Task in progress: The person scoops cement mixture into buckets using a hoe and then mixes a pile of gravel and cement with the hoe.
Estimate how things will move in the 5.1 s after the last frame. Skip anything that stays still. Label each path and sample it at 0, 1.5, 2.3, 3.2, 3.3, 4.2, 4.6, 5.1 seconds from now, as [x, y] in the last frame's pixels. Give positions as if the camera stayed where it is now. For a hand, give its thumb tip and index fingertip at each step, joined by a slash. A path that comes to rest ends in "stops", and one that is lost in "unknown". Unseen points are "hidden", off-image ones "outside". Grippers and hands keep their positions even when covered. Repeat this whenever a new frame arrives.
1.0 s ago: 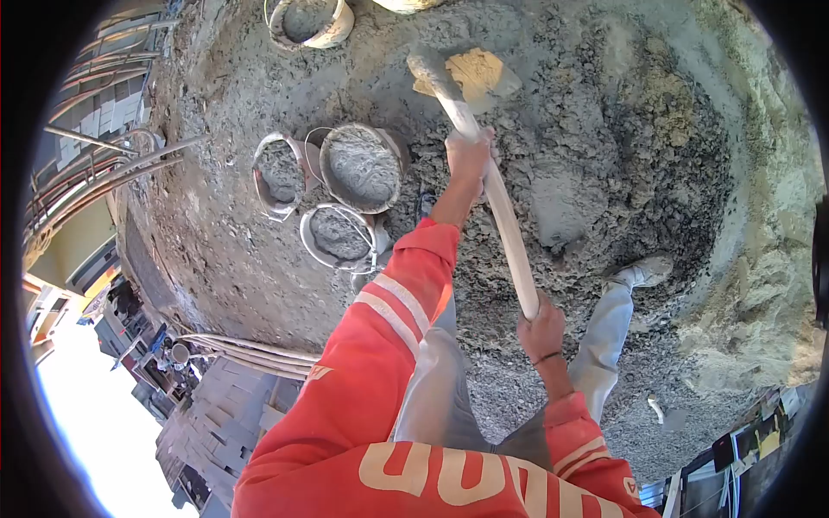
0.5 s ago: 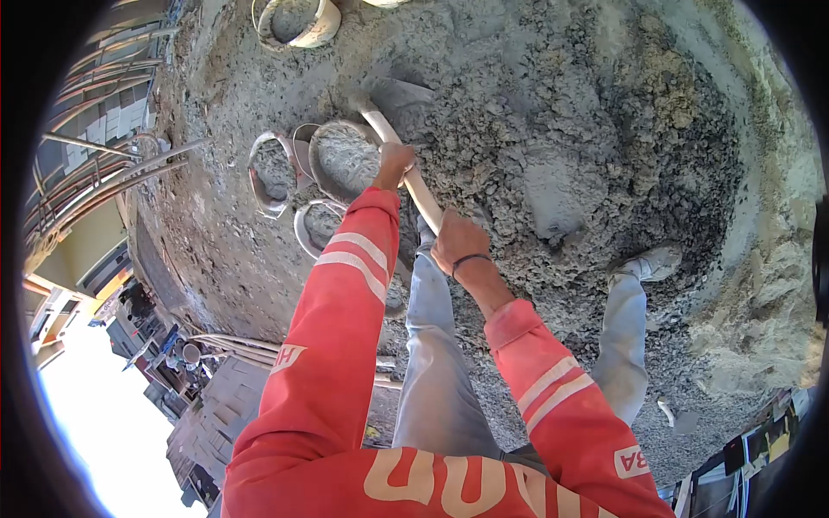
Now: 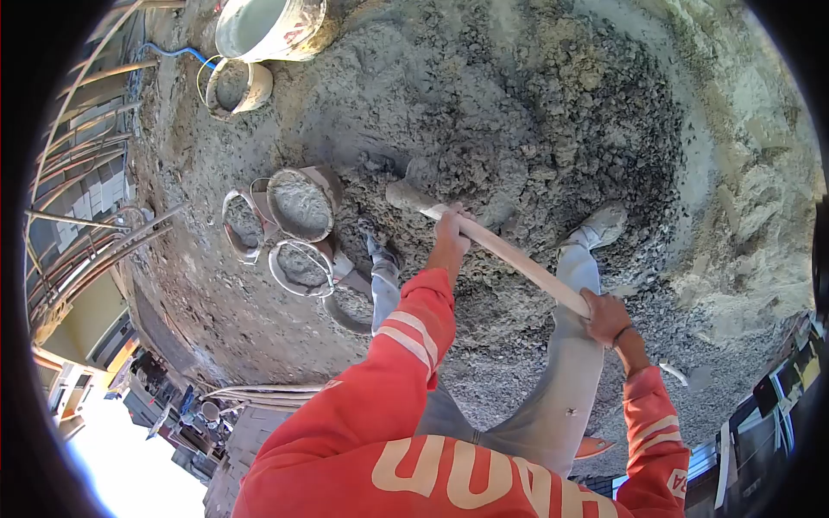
wooden-handled hoe: [490, 241] [473, 224] [406, 161] [466, 247] [448, 224] [384, 249] [466, 263] [325, 188]
left hand: [455, 200]/[453, 202] [490, 217]/[484, 212] [406, 136]/[395, 139] [467, 215]/[467, 219] [444, 188]/[444, 192] [396, 232]/[388, 233] [456, 236]/[455, 239] [322, 162]/[313, 168]
right hand: [584, 316]/[583, 292] [442, 355]/[455, 342] [439, 232]/[446, 212] [520, 359]/[524, 345] [489, 336]/[492, 321] [417, 311]/[426, 296] [569, 339]/[569, 317] [364, 264]/[368, 244]

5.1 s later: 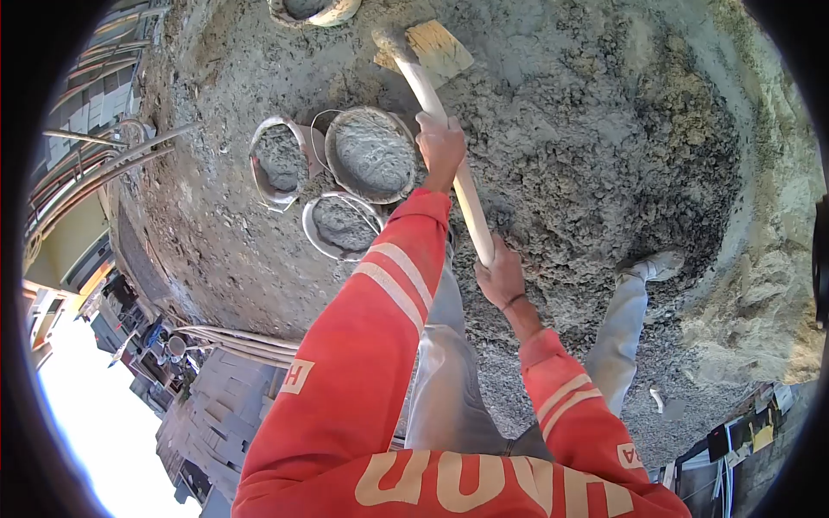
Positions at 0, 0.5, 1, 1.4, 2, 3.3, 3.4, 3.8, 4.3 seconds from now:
wooden-handled hoe: [452, 153] [418, 174] [464, 238] [538, 255] [612, 347] [570, 230] [594, 168] [642, 61] [589, 185]
left hand: [454, 119]/[435, 121] [430, 169]/[407, 162] [466, 220]/[459, 224] [518, 217]/[519, 220] [603, 295]/[600, 298] [587, 255]/[572, 244] [615, 194]/[599, 180] [650, 62]/[628, 30] [588, 153]/[576, 146]
right hand: [481, 260]/[492, 238] [424, 276]/[436, 260] [488, 319]/[500, 307] [604, 334]/[608, 314] [662, 422]/[666, 411] [539, 372]/[558, 354] [561, 317]/[583, 297] [626, 113]/[628, 113] [588, 279]/[597, 268]

